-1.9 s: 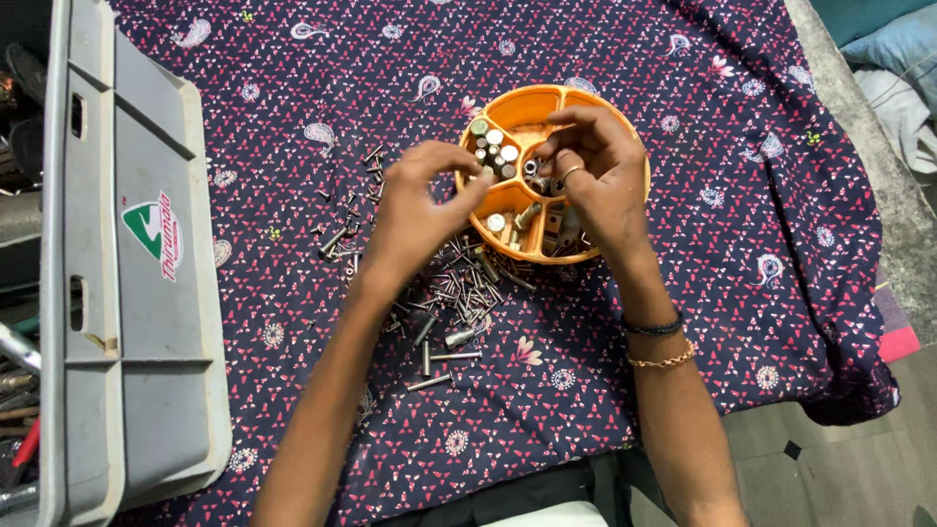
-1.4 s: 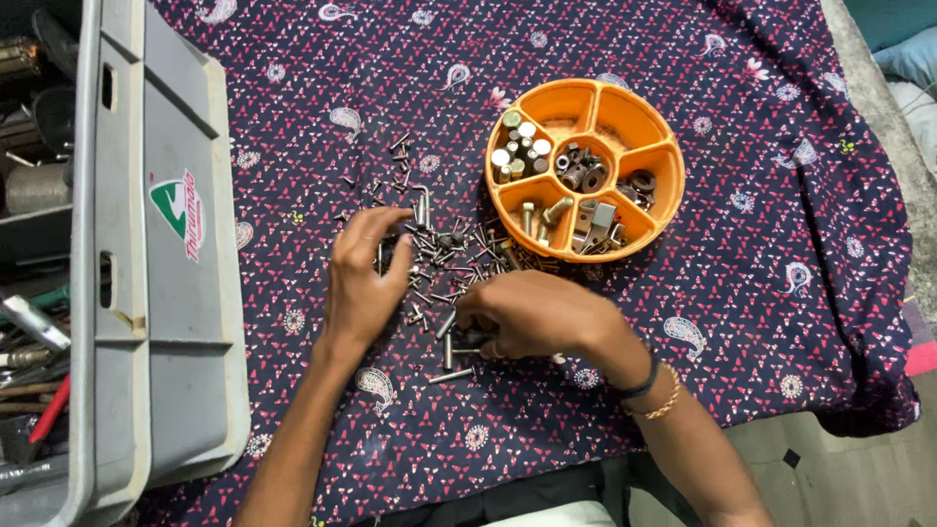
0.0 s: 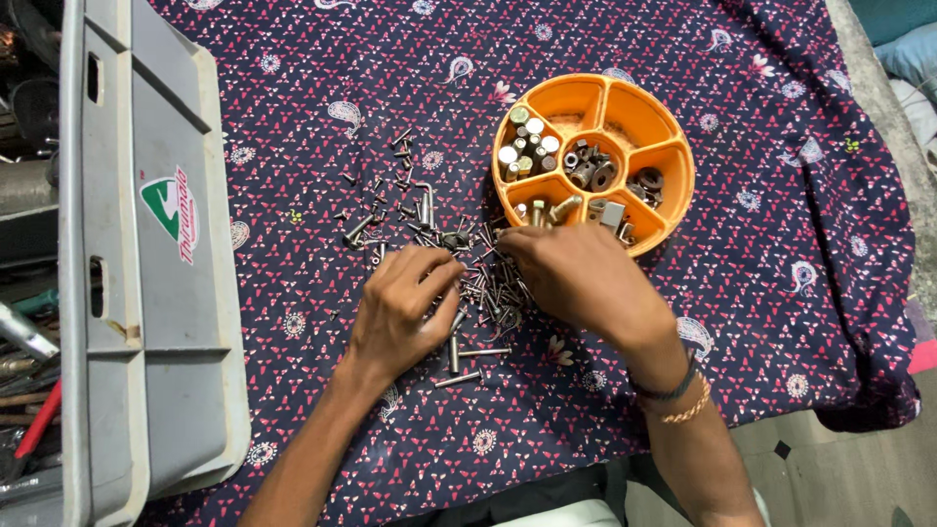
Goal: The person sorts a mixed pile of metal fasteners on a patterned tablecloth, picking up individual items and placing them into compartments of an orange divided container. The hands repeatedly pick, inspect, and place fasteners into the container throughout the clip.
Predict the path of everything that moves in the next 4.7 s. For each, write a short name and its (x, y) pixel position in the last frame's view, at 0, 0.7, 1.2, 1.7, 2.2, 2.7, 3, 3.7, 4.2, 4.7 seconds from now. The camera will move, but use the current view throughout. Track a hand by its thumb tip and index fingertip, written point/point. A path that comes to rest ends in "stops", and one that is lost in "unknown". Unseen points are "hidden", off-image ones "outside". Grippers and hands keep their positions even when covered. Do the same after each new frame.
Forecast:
long steel pin: (458, 379) (458, 379) (458, 379) (458, 379) (458, 379) (458, 379) (458, 379) (471, 352) (574, 165) hidden
grey steel bolt: (457, 322) (457, 322) (457, 322) (457, 322) (457, 322) (453, 321) (451, 321) hidden hidden (462, 270)
dull threaded bolt: (548, 275) (548, 275) (548, 275) (548, 275) (558, 241) (570, 200) hidden hidden hidden hidden
left hand: (452, 285)/(458, 268) (439, 275)/(448, 247) (449, 277)/(450, 256) (458, 282)/(444, 288) (456, 277)/(442, 287) (459, 296)/(436, 303) (463, 330)/(429, 315) (413, 261)/(405, 257) (408, 242)/(402, 228) (454, 274)/(462, 255)
right hand: (531, 265)/(502, 244) (526, 291)/(524, 283) (566, 206)/(568, 180) (559, 299)/(569, 275) (558, 288)/(563, 277) (575, 224)/(581, 211) (545, 254)/(541, 244) (473, 376)/(465, 360) (578, 189)/(580, 180) (477, 299)/(462, 262)

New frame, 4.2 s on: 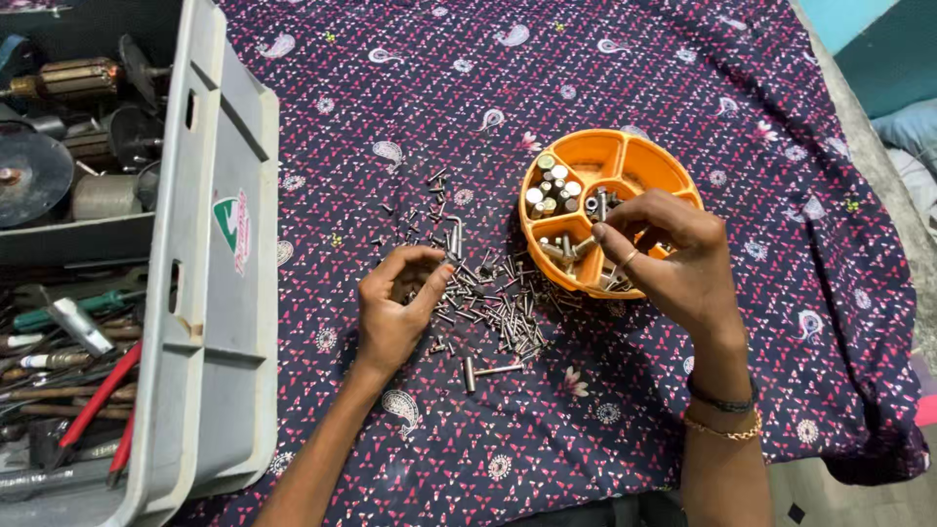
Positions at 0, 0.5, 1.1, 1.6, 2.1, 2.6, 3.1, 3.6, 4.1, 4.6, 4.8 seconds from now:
long thin steel screw: (499, 369) (499, 369) (499, 369) (498, 363) (493, 290) (482, 300) (473, 287) (494, 248) (573, 236) hidden hidden
grey steel bolt: hidden (497, 295) (584, 240) hidden hidden hidden hidden hidden hidden hidden hidden
left hand: (446, 268)/(441, 255) (487, 300)/(494, 283) (475, 287)/(481, 285) (449, 269)/(456, 267) (475, 310)/(484, 279) (465, 298)/(482, 284) (446, 289)/(464, 270) (451, 272)/(449, 240) (449, 271)/(453, 250) stops
right hand: (605, 227)/(607, 220) (511, 322)/(498, 288) (596, 227)/(597, 216) (510, 373)/(503, 357) (511, 299)/(515, 286) (501, 318)/(483, 312) (490, 305)/(471, 294) (515, 270)/(508, 268) (600, 228)/(600, 235) (589, 248)/(598, 240) (587, 249)/(596, 244)

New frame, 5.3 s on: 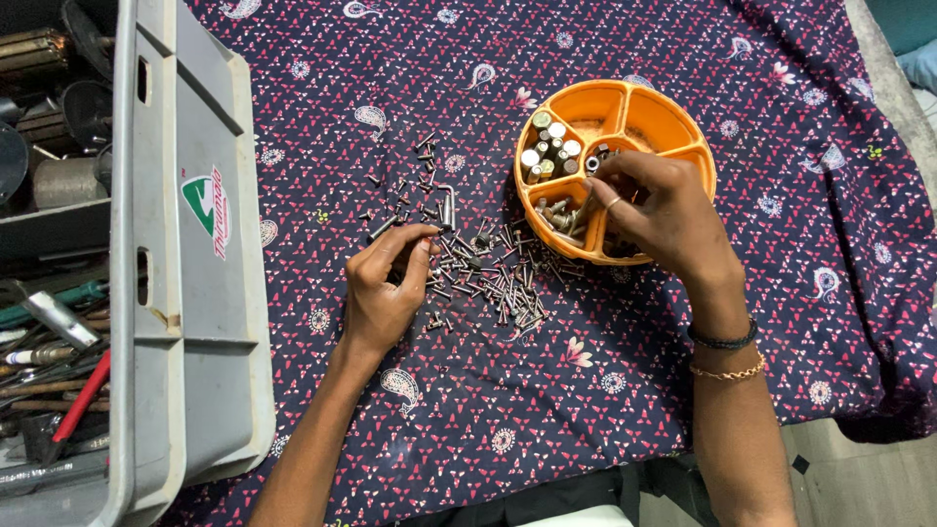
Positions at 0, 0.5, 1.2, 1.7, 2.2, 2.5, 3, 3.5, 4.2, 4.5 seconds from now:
shiny steel sleeve: (447, 208) (447, 208) (447, 208) (447, 208) (447, 208) hidden hidden hidden (480, 247) (486, 215)
left hand: (425, 242)/(433, 228) (408, 234)/(415, 223) (370, 221)/(368, 199) (392, 193)/(381, 158) (442, 172)/(458, 162) (437, 203)/(445, 175) (429, 200)/(430, 169) (438, 208)/(436, 177) (455, 251)/(457, 234) (462, 296)/(466, 262)
right hand: (592, 189)/(595, 173) (590, 205)/(580, 177) (487, 278)/(474, 242) (509, 238)/(490, 199) (504, 240)/(469, 191) (486, 239)/(441, 204) (488, 242)/(464, 223) (484, 274)/(473, 243) (492, 262)/(484, 241) (498, 228)/(490, 213)

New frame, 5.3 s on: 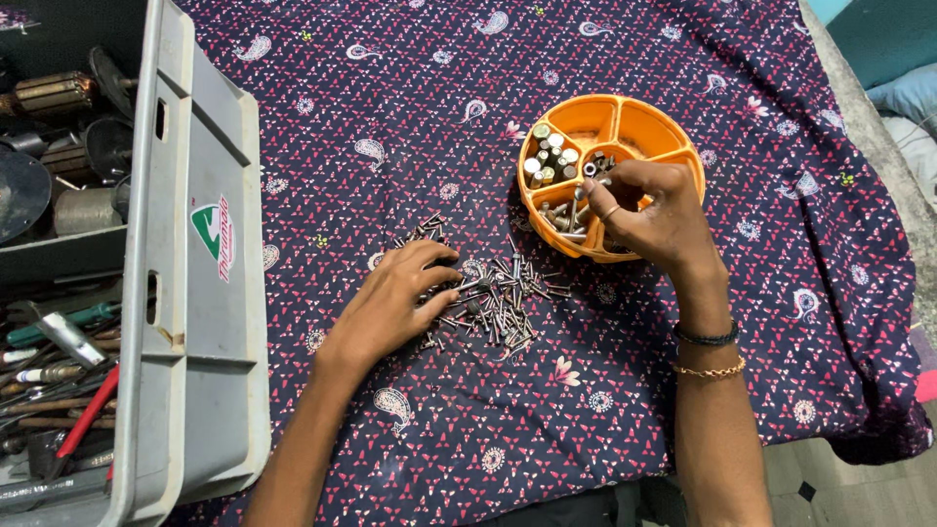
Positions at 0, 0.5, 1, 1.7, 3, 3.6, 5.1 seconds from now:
dark hex-head bolt: hidden hidden hidden (474, 250) (459, 261) (575, 176) hidden
left hand: (449, 295)/(456, 277) (451, 279)/(448, 270) (430, 257)/(431, 248) (415, 244)/(420, 232) (438, 253)/(440, 241) (420, 237)/(424, 219) (385, 241)/(385, 235)
right hand: (590, 187)/(597, 194) (550, 205)/(559, 209) (487, 298)/(473, 274) (481, 267)/(461, 247) (467, 273)/(453, 260) (591, 195)/(587, 183) (586, 198)/(584, 175)

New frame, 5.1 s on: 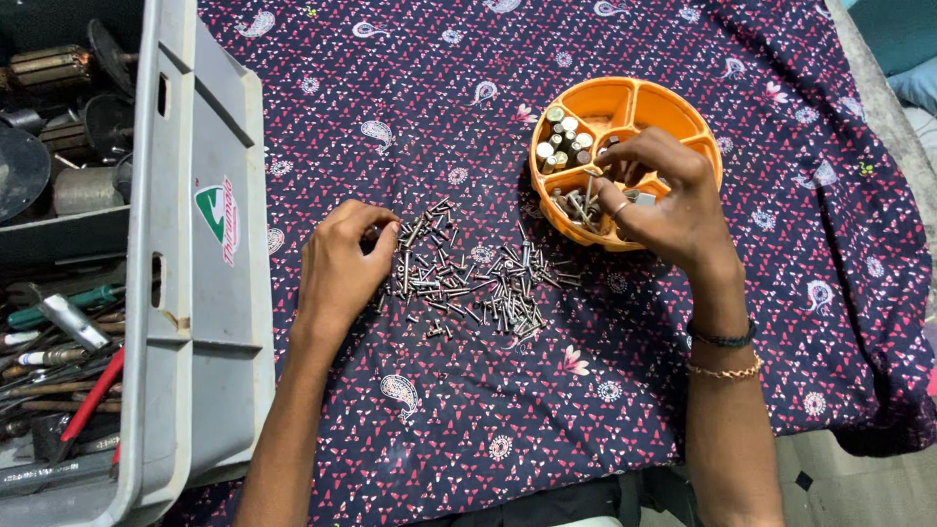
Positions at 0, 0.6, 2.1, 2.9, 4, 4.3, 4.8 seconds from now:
left hand: (394, 227)/(393, 221) (413, 256)/(397, 257) (445, 239)/(446, 225) (469, 255)/(468, 232) (448, 236)/(457, 230) (443, 235)/(452, 228) (424, 227)/(431, 219)
right hand: (602, 187)/(601, 163) (446, 289)/(429, 258) (607, 157)/(607, 151) (500, 263)/(495, 248) (593, 209)/(602, 198) (596, 204)/(603, 190) (588, 214)/(599, 208)

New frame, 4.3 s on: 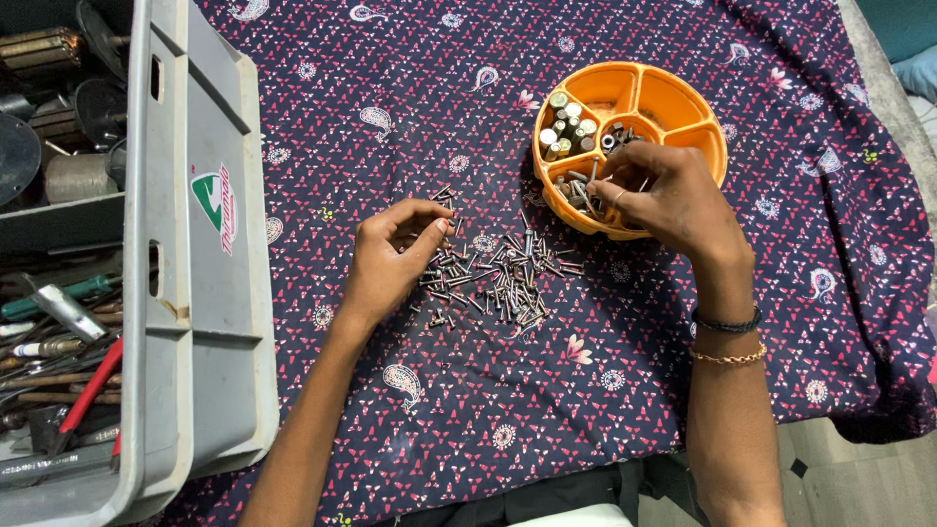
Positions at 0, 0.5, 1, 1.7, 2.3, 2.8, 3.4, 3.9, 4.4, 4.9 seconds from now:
left hand: (441, 223)/(450, 216) (421, 216)/(429, 207) (435, 236)/(443, 225) (410, 228)/(416, 216) (412, 226)/(417, 214) (412, 227)/(416, 214) (409, 228)/(414, 215) (400, 230)/(398, 209) (428, 250)/(434, 237) (418, 239)/(425, 226)
right hand: (596, 191)/(604, 176) (589, 201)/(600, 195) (530, 260)/(532, 243) (552, 289)/(518, 270) (621, 180)/(620, 151) (593, 175)/(598, 157) (591, 201)/(577, 177) (541, 237)/(521, 212) (535, 271)/(494, 247) (537, 267)/(513, 248)

